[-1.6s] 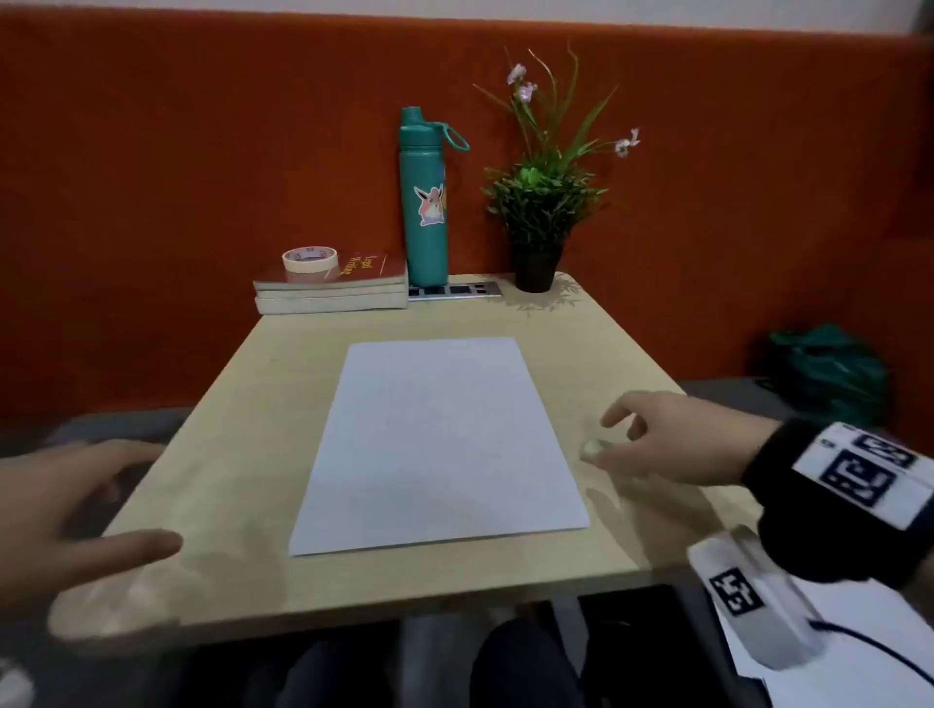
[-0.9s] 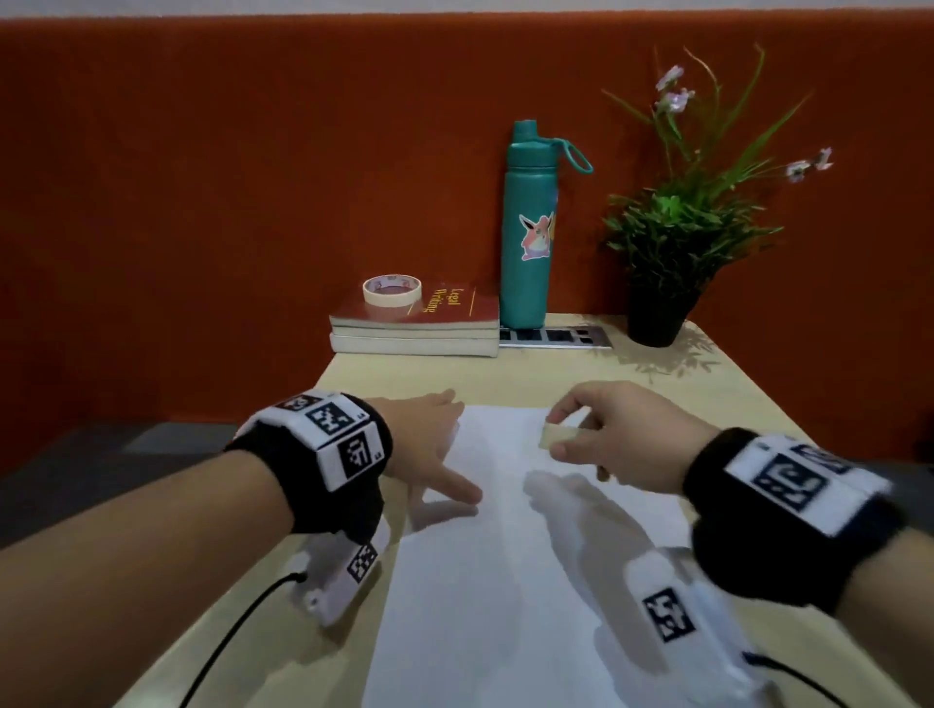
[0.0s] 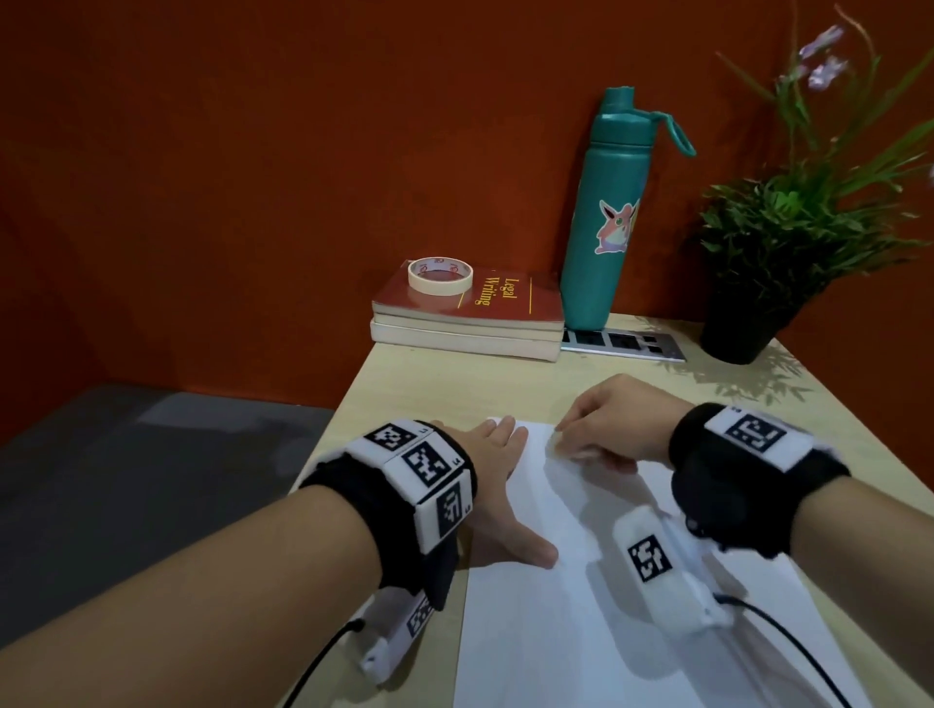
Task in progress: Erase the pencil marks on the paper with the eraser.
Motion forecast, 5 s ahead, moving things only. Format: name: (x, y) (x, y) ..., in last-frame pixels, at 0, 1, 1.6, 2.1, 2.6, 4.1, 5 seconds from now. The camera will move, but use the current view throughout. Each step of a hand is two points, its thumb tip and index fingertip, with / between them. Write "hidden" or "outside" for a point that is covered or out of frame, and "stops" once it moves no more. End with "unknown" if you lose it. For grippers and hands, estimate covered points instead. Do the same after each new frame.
small white eraser: (556, 442) (552, 445) (575, 450) (568, 469) (560, 453) (604, 444) (617, 457)
right hand: (558, 446)/(564, 451) (543, 446)/(553, 448) (578, 454)/(586, 451) (566, 465)/(576, 457) (554, 451)/(564, 447) (589, 451)/(596, 453) (608, 462)/(616, 462)

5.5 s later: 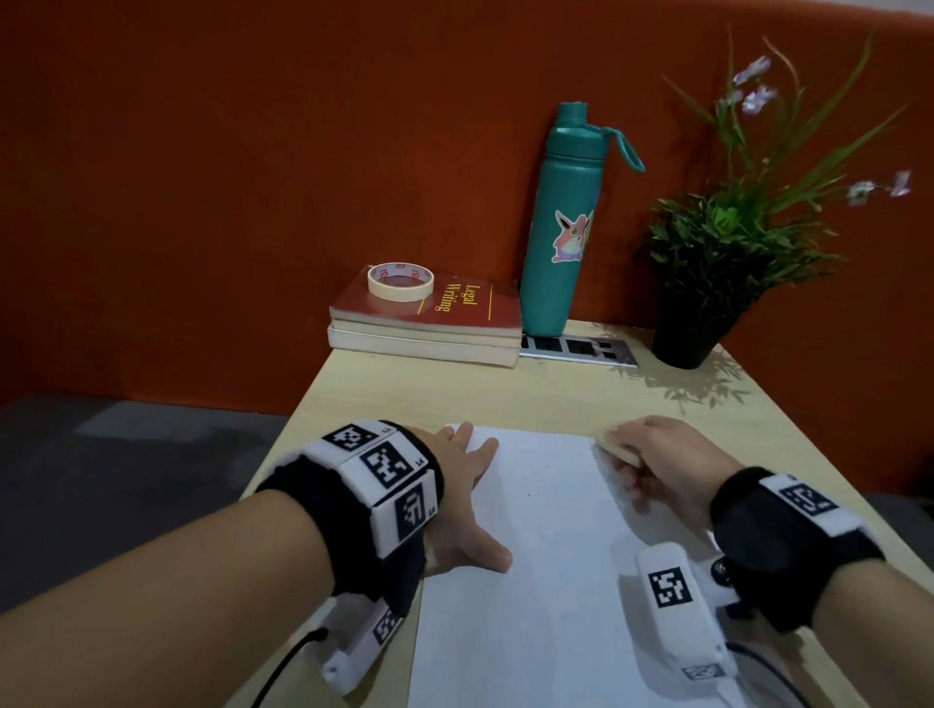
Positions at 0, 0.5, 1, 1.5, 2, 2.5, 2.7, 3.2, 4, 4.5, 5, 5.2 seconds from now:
small white eraser: (613, 447) (590, 449) (571, 456) (554, 439) (606, 458) (563, 467) (618, 469) (648, 448) (613, 465) (547, 468) (558, 463) (551, 466)
left hand: (515, 578)/(495, 440) (579, 540)/(525, 424) (577, 558)/(526, 428) (578, 554)/(522, 422) (576, 551)/(520, 422) (578, 551)/(518, 422) (579, 556)/(519, 423) (573, 558)/(529, 423) (592, 555)/(536, 428) (591, 549)/(533, 423) (580, 537)/(528, 429) (579, 530)/(532, 425)
right hand: (611, 448)/(616, 460) (585, 444)/(606, 466) (571, 456)/(584, 455) (547, 444)/(570, 448) (592, 454)/(617, 458) (557, 466)/(577, 468) (608, 464)/(624, 466) (642, 427)/(665, 459) (612, 453)/(617, 458) (557, 450)/(559, 451) (556, 453)/(565, 472) (548, 457)/(557, 474)

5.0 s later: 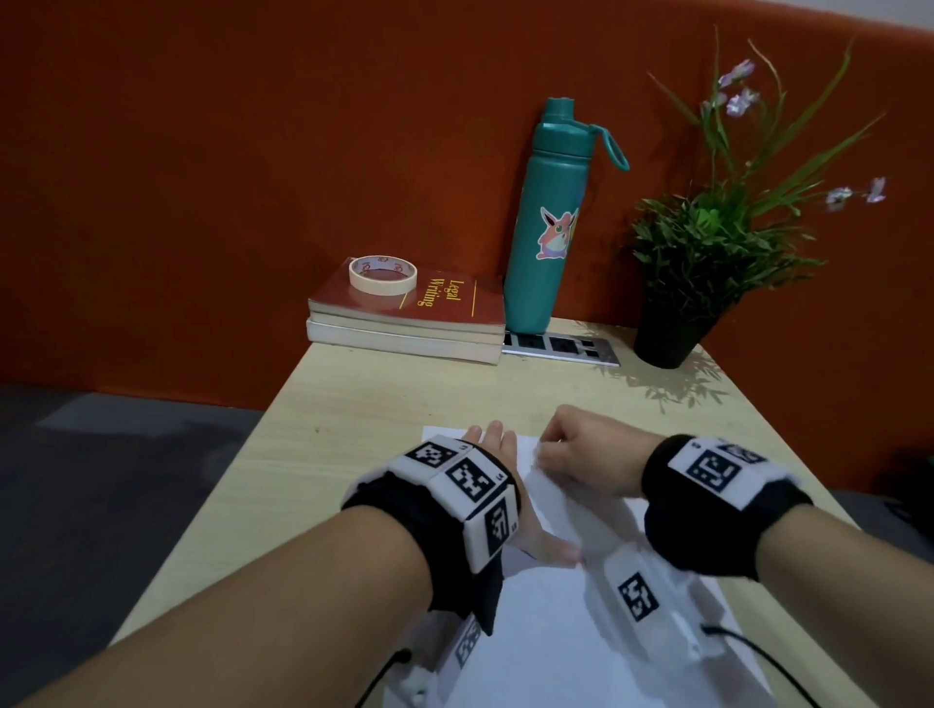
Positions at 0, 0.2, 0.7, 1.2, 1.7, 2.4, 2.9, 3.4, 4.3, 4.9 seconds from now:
small white eraser: (539, 461) (531, 464) (568, 453) (635, 455) (619, 457) (525, 448) (554, 452) (541, 461) (629, 448) (543, 456)
left hand: (558, 535)/(509, 426) (558, 528)/(513, 422) (565, 546)/(509, 424) (682, 585)/(660, 494) (516, 481)/(465, 409) (542, 551)/(492, 427) (538, 558)/(493, 426) (534, 555)/(492, 426) (652, 561)/(610, 477) (532, 559)/(474, 431)
right hand: (537, 451)/(545, 470) (528, 455)/(537, 472) (568, 447)/(578, 464) (637, 450)/(661, 455) (612, 448)/(636, 458) (525, 438)/(543, 450) (553, 447)/(562, 459) (533, 456)/(547, 457) (617, 437)/(637, 463) (535, 439)/(545, 446)

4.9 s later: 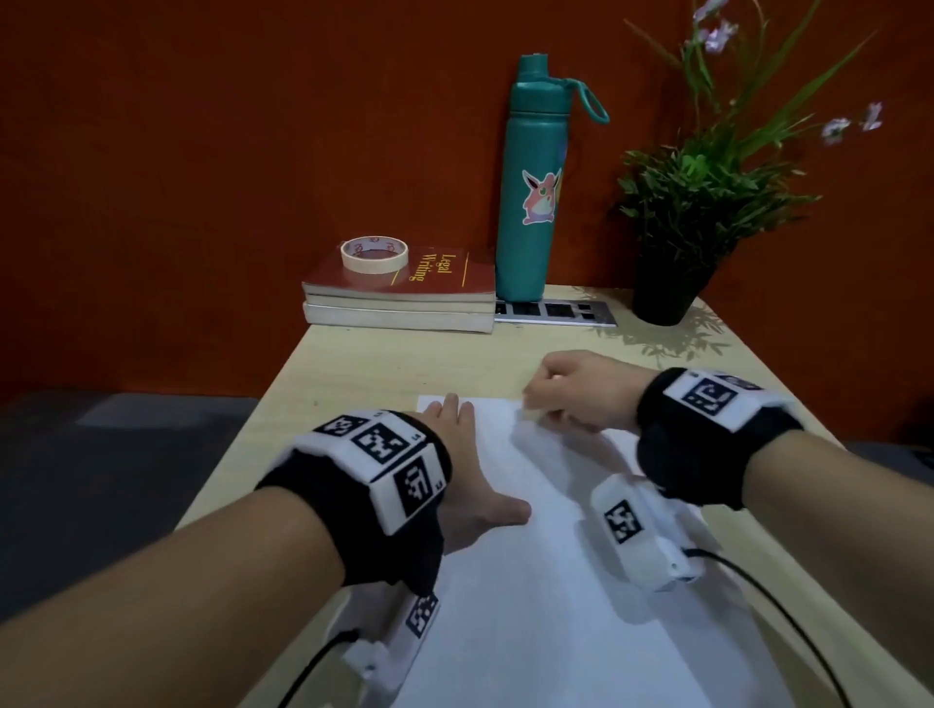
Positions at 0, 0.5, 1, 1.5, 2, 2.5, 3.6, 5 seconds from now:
small white eraser: (531, 413) (581, 415) (578, 413) (572, 418) (465, 461) (456, 462) (483, 430) (510, 449)
left hand: (524, 510)/(466, 396) (515, 519)/(464, 412) (578, 479)/(532, 401) (517, 512)/(479, 419) (484, 540)/(452, 409) (486, 537)/(456, 405) (490, 533)/(463, 407) (487, 540)/(469, 411)
right hand: (523, 398)/(532, 403) (573, 412)/(588, 413) (576, 397)/(593, 417) (560, 413)/(589, 433) (462, 444)/(473, 442) (454, 456)/(464, 449) (470, 436)/(480, 428) (497, 453)/(512, 447)

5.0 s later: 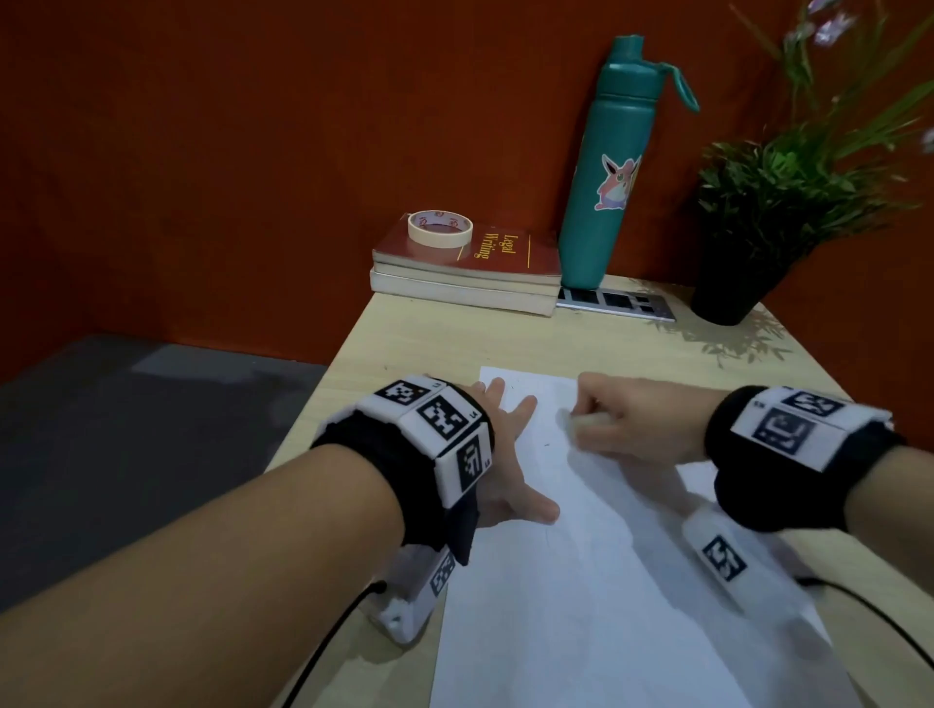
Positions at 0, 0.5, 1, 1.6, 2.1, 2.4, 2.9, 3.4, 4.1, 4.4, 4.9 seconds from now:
small white eraser: (581, 426) (589, 424) (599, 426) (605, 432) (586, 426) (589, 410) (656, 421) (659, 430) (605, 445) (624, 439) (667, 431)
left hand: (553, 511)/(534, 388) (557, 511)/(535, 388) (560, 514)/(535, 389) (558, 513)/(535, 390) (557, 513)/(533, 389) (560, 509)/(535, 386) (727, 521)/(622, 427) (623, 508)/(576, 386) (621, 507)/(574, 388) (604, 512)/(574, 388) (598, 510)/(574, 383)
right hand: (567, 429)/(583, 425) (580, 427)/(598, 424) (589, 429)/(604, 428) (605, 433)/(620, 434) (578, 430)/(593, 426) (592, 413)/(607, 412) (649, 419)/(693, 442) (648, 419)/(659, 421) (607, 449)/(624, 443) (627, 442)/(648, 439) (659, 433)/(677, 430)

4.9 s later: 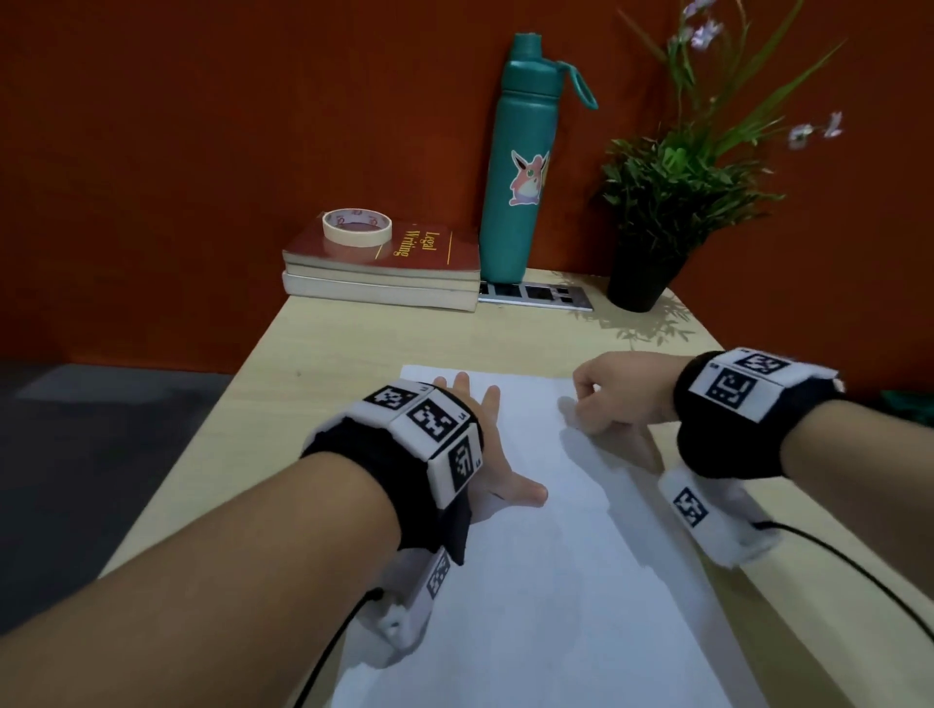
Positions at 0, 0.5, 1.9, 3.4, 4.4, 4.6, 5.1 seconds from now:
small white eraser: (578, 418) (598, 389) (450, 411) (486, 438) (506, 442) (510, 440) (519, 445)
left hand: (519, 499)/(494, 377) (536, 501)/(508, 386) (448, 509)/(434, 375) (453, 517)/(467, 390) stops
right hand: (572, 419)/(587, 415) (589, 375)/(610, 393) (440, 413)/(450, 407) (468, 440)/(487, 439) (499, 452)/(509, 447) (500, 453)/(514, 452) (510, 458)/(521, 453)

